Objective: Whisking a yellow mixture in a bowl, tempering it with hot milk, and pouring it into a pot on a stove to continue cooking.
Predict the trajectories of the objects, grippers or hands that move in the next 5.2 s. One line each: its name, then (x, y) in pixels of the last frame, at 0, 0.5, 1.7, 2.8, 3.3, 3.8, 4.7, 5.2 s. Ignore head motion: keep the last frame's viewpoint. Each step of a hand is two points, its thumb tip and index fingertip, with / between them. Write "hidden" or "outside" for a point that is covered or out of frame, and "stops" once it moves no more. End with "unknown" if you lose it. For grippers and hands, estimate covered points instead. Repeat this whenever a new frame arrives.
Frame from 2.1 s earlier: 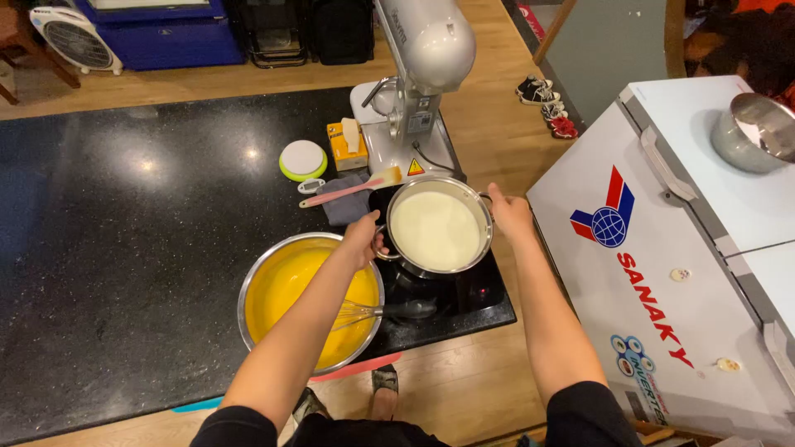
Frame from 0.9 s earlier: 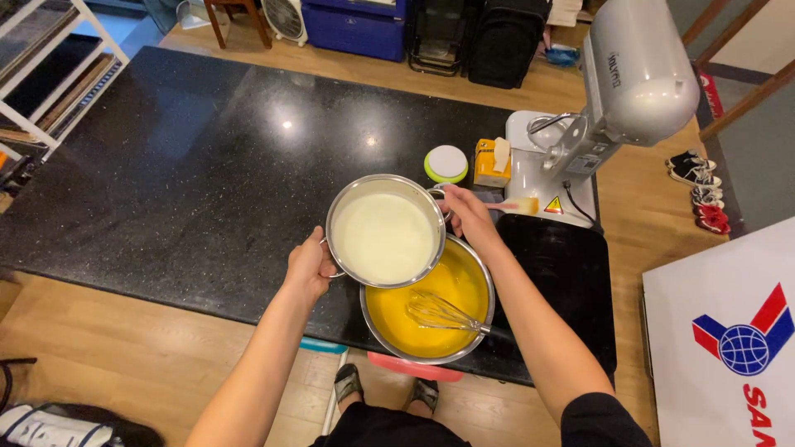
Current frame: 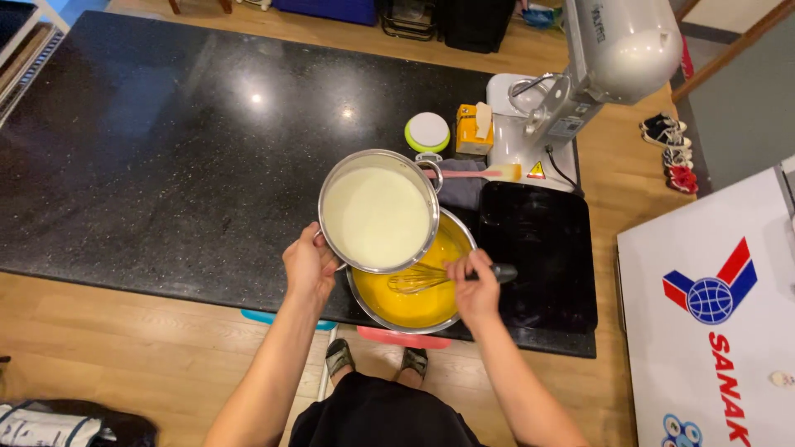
two-handled steel pot: (379, 212) (379, 213) (365, 212) (347, 210) (334, 209) (327, 209) (309, 210) (307, 212)
wire whisk with black handle: (447, 276) (451, 265) (452, 239) (437, 253) (432, 240) (440, 254) (420, 252) (441, 257)
left hand: (315, 222)/(320, 242) (316, 223)/(321, 246) (302, 222)/(305, 246) (280, 223)/(285, 247) (269, 224)/(274, 250) (260, 224)/(267, 251) (243, 227)/(251, 256) (242, 229)/(252, 257)
right hand: (473, 252)/(474, 270) (470, 240)/(477, 262) (469, 217)/(474, 233) (443, 230)/(454, 240) (446, 219)/(456, 235) (448, 230)/(455, 244) (429, 237)/(436, 251) (450, 228)/(457, 235)

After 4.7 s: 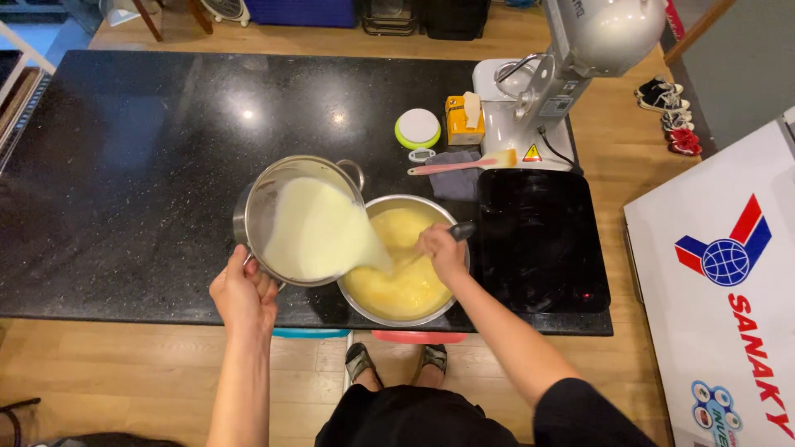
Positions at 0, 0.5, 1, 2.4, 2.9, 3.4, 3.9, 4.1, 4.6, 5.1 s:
two-handled steel pot: (303, 221) (301, 222) (297, 222) (297, 221) (298, 222) (301, 221) (304, 222) (305, 223) (307, 224) (320, 223)
wire whisk with black handle: (422, 248) (444, 249) (430, 229) (445, 231) (413, 253) (445, 247) (449, 231) (428, 227) (450, 233) (440, 260)
left hand: (239, 246)/(250, 273) (239, 247)/(251, 275) (236, 248)/(248, 276) (238, 245)/(249, 272) (240, 244)/(254, 271) (246, 240)/(261, 271) (257, 241)/(274, 269) (260, 239)/(278, 270) (270, 244)/(286, 277) (293, 255)/(299, 276)
right hand: (427, 233)/(436, 245) (447, 221)/(455, 228) (442, 207)/(448, 219) (450, 204)/(461, 213) (414, 228)/(427, 242) (447, 210)/(445, 226) (474, 191)/(472, 201) (441, 209)/(443, 216) (476, 195)/(475, 223) (436, 227)/(434, 230)

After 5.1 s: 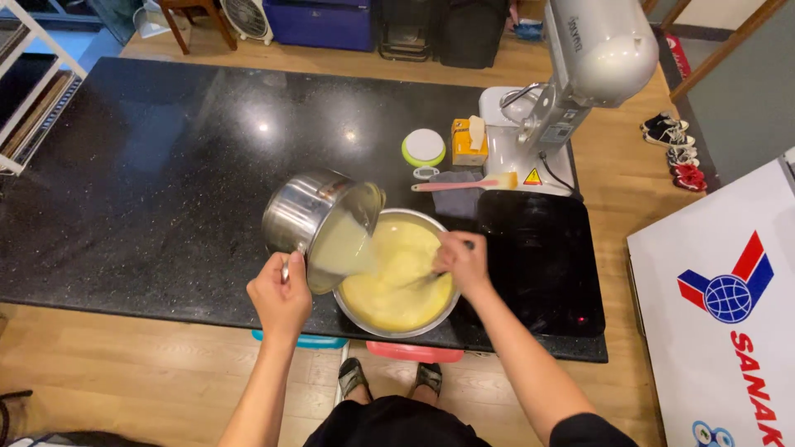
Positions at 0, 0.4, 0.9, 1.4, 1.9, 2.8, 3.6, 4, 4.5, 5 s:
two-handled steel pot: (323, 227) (330, 222) (359, 223) (359, 223) (365, 225) (548, 240) stops
wire whisk with black handle: (437, 273) (455, 260) (424, 268) (456, 251) (453, 264) (472, 278) (445, 256) (433, 251) (412, 273) (442, 249)
left hand: (295, 256)/(299, 277) (307, 271)/(310, 289) (332, 278)/(330, 291) (328, 275)/(328, 290) (311, 245)/(320, 272) (493, 201)/(488, 215) (352, 168)/(368, 183) (286, 207)/(303, 218) (276, 227)/(293, 238) (301, 269)/(308, 269)
right hand: (435, 241)/(434, 243) (459, 220)/(461, 242) (431, 240)/(439, 268) (469, 217)/(465, 243) (483, 240)/(477, 276) (487, 279)/(480, 307) (455, 243)/(457, 269) (455, 245)/(456, 270) (424, 249)/(437, 274) (429, 243)/(437, 270)

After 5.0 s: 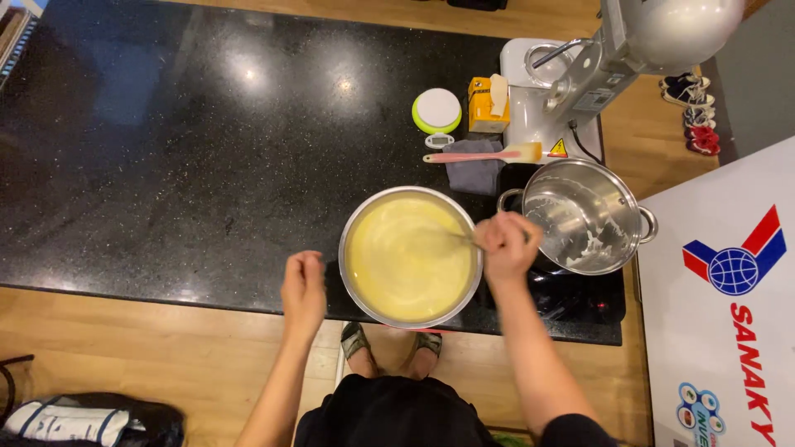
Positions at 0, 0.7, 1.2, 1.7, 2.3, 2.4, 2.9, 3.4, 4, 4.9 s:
wire whisk with black handle: (470, 240) (442, 257) (459, 224) (430, 249) (469, 230) (435, 244) (466, 245) (443, 253) (464, 253) (509, 279)
left hand: (311, 260)/(317, 258) (336, 267)/(336, 253) (337, 266)/(338, 254) (338, 266)/(338, 254) (337, 266)/(335, 255) (338, 265)/(336, 254) (336, 266)/(337, 256) (337, 265)/(340, 256) (338, 261)/(343, 253) (366, 246)/(370, 241)
right hand: (456, 233)/(463, 263) (456, 225)/(466, 253) (481, 201)/(478, 211) (453, 218)/(457, 246) (490, 197)/(493, 229) (454, 218)/(464, 250) (480, 201)/(490, 231) (450, 217)/(451, 212) (501, 215)/(502, 242) (600, 308)/(586, 325)

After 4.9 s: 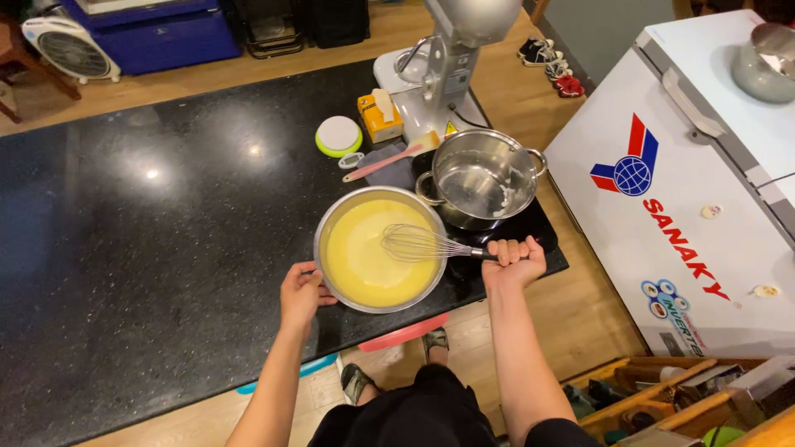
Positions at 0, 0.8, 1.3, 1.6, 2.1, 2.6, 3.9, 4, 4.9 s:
steel mixing bowl: (380, 250) (380, 250) (380, 250) (380, 250) (380, 250) (380, 250) (363, 142) (375, 131) (415, 99)
wire whisk with black handle: (450, 247) (523, 172) (502, 167) stops
silicone spatula with pink handle: (394, 158) (394, 158) (394, 158) (406, 152) (363, 86) (325, 190) (315, 22) (332, 11) outside
left hand: (316, 273)/(318, 268) (428, 174)/(428, 178) (423, 149)/(412, 165) (395, 157)/(390, 155) (368, 107)/(366, 110) (323, 228)/(312, 223) (294, 184)/(322, 199) (308, 171)/(337, 188) (364, 122)/(388, 147)
right hand: (529, 239)/(524, 258) (600, 150)/(585, 171) (563, 148)/(574, 153) (618, 157)/(619, 159) (522, 142)/(528, 141) (366, 174)/(363, 171) (370, 57)/(372, 68) (385, 48)/(389, 61) (440, 32)/(437, 48)

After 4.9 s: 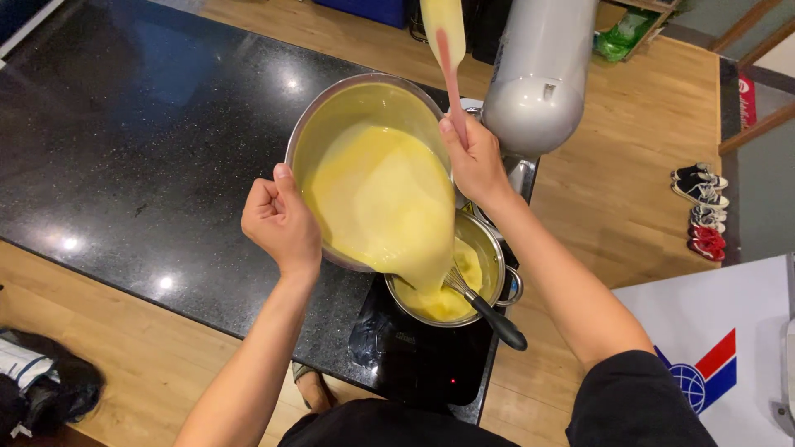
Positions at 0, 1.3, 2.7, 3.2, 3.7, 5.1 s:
steel mixing bowl: (376, 174) (446, 202) (464, 281) (484, 276) (489, 291) (501, 279)
silicone spatula with pink handle: (448, 62) (627, 179) (492, 189) (482, 255) (500, 244) (492, 251)
left hand: (276, 169)/(293, 206) (398, 242)/(366, 274) (415, 228)/(388, 281) (430, 244)/(409, 299) (448, 258)/(424, 310) (460, 268)/(431, 318)
right hand: (447, 124)/(442, 136) (559, 209)/(536, 221) (557, 202)/(557, 198) (540, 274)/(527, 261) (538, 275)/(530, 261) (533, 278)/(529, 272)

